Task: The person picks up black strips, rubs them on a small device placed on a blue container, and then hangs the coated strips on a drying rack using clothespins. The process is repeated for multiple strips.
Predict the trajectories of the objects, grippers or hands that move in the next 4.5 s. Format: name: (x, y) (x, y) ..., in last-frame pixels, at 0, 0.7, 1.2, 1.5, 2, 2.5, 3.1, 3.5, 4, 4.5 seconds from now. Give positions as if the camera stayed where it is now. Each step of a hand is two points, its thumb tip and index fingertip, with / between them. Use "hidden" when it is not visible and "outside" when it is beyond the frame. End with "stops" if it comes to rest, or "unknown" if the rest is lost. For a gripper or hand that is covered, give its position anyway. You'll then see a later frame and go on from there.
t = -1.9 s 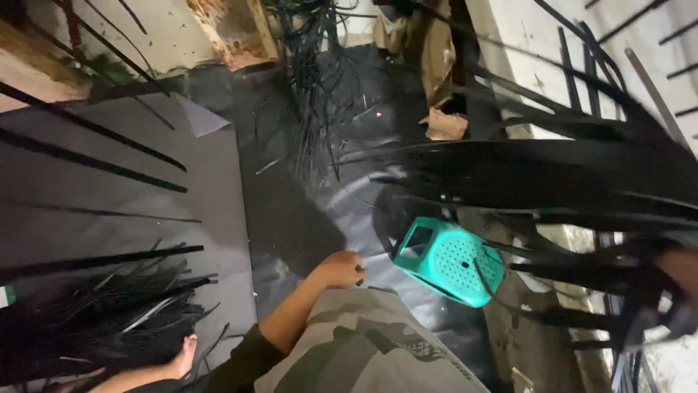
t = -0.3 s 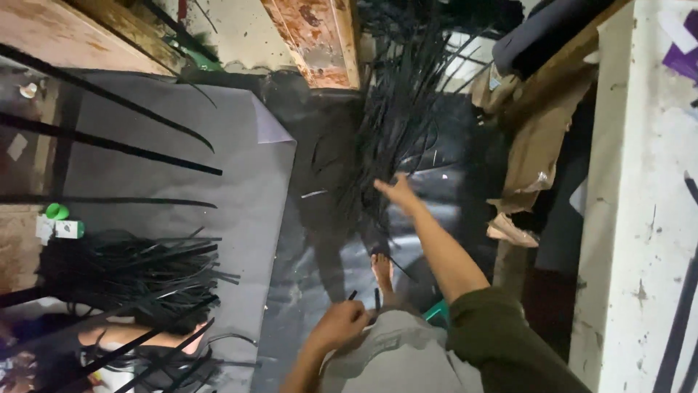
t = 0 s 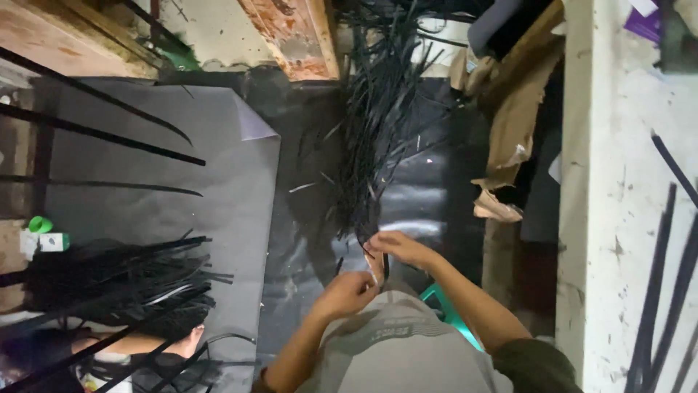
single long black strip: (380, 262) outside outside outside outside outside outside outside outside outside
bunch of long black strips: (665, 295) (665, 295) (665, 295) (665, 295) outside outside outside outside stops
left hand: (377, 289)/(372, 289) outside outside outside outside outside outside outside outside outside
right hand: (370, 240)/(366, 246) outside outside outside outside outside outside outside outside outside

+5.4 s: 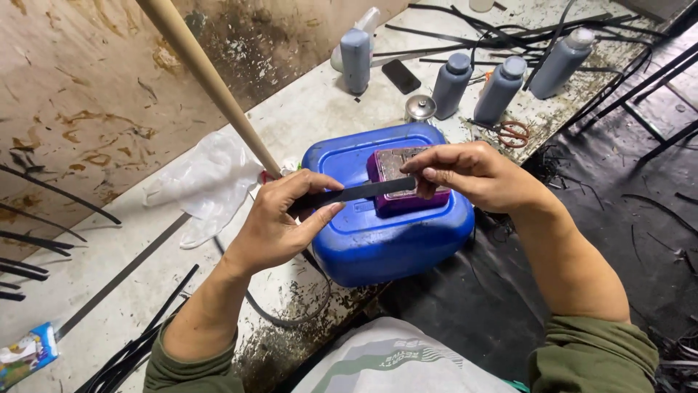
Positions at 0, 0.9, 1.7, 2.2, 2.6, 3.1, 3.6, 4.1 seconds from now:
single long black strip: (322, 199) (322, 247) (351, 255) (391, 220) (405, 168) (403, 154) (321, 121) (331, 120)
left hand: (341, 205)/(347, 183) (328, 256)/(322, 257) (340, 257)/(353, 240) (402, 243)/(410, 219) (399, 176)/(397, 165) (368, 149)/(374, 157) (401, 144)/(399, 150) (404, 144)/(406, 149)
right hand: (427, 172)/(405, 172) (353, 267)/(355, 281) (386, 265)/(383, 271) (404, 226)/(420, 231) (430, 169)/(425, 164) (421, 159)/(415, 157) (423, 155)/(417, 157) (425, 155)/(424, 155)

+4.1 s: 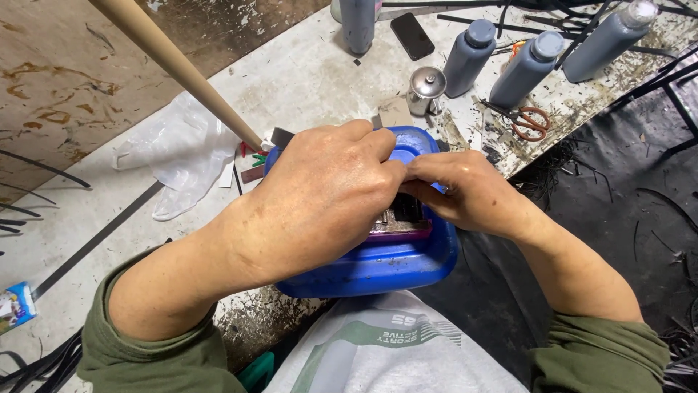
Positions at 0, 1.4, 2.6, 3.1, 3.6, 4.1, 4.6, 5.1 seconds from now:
single long black strip: (281, 138) (377, 194) (311, 175) (410, 193) (404, 195) (422, 195) (421, 195) (412, 195)
left hand: (372, 182)/(373, 189) (365, 198)/(366, 194) (393, 197)/(391, 198) (394, 196)/(391, 195) (393, 195)/(389, 196) (390, 197)/(389, 195) (393, 199)/(394, 194) (391, 199)/(394, 198)
right hand: (403, 187)/(402, 186) (429, 190)/(427, 189) (449, 193)/(456, 195) (477, 195)/(479, 189) (416, 192)/(422, 188) (474, 191)/(478, 191) (446, 207)/(448, 193) (432, 189)/(434, 191)

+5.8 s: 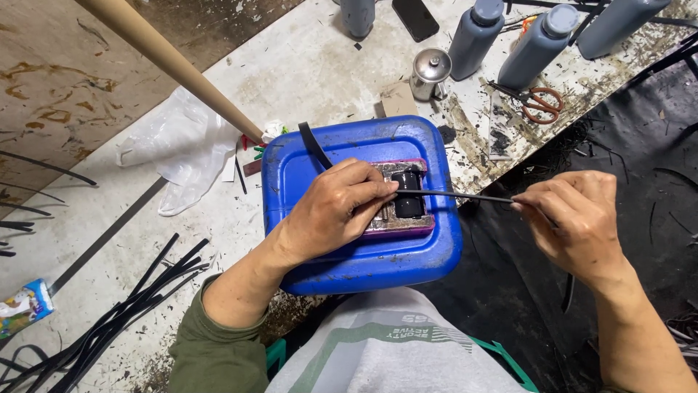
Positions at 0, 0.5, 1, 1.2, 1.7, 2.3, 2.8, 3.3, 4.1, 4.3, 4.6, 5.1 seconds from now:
single long black strip: (436, 193) (402, 193) (424, 195) (439, 195) (447, 197) (413, 195) (454, 198) (406, 196) (452, 196) (462, 199) (412, 198) (426, 197)
right hand: (514, 202)/(519, 203) (404, 201)/(410, 184) (448, 191)/(451, 190) (472, 193)/(481, 196) (469, 214)/(484, 192) (427, 189)/(433, 188) (504, 204)/(506, 202) (410, 192)/(412, 189) (496, 198)/(498, 195) (504, 208)/(510, 208) (421, 196)/(423, 189) (446, 191)/(451, 193)

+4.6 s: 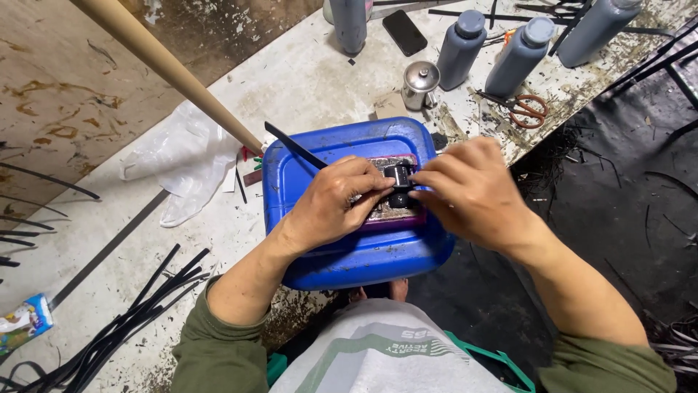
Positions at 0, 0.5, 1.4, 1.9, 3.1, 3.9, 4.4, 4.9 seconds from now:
single long black strip: (406, 188) (419, 186) (397, 186) (422, 186) (492, 175) (499, 155) (552, 162) (541, 243)
left hand: (388, 188)/(393, 189) (386, 186)/(389, 188) (390, 190)/(394, 190) (388, 188)/(392, 189) (422, 209)/(398, 189) (418, 181)/(422, 180) (436, 177)/(431, 185) (461, 357)/(436, 344)
right hand: (414, 186)/(416, 179) (437, 182)/(442, 183) (401, 180)/(408, 182) (444, 181)/(444, 181) (520, 159)/(535, 169) (544, 130)/(559, 163) (568, 158)/(602, 167) (536, 235)/(592, 258)

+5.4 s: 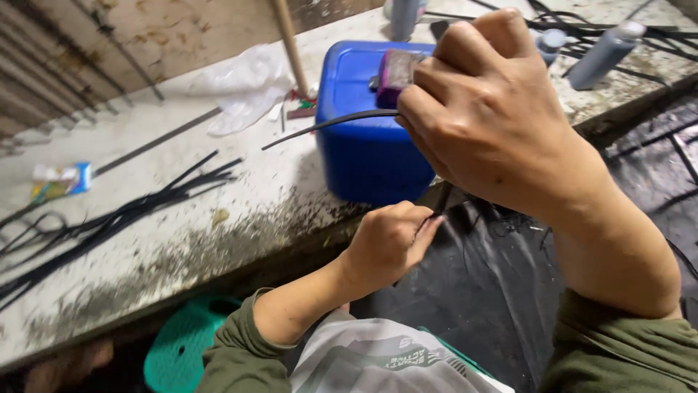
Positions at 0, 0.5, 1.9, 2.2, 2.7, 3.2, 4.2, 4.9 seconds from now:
single long black strip: (382, 112) (219, 266) outside outside outside outside outside outside
left hand: (439, 220)/(422, 233) (266, 279)/(265, 299) outside outside outside outside outside outside
right hand: (394, 91)/(433, 112) (313, 305)/(340, 294) outside/(147, 392) (178, 392)/(166, 388) (231, 335)/(229, 344) (225, 336)/(226, 347) (198, 330)/(190, 355) (271, 249)/(297, 253)

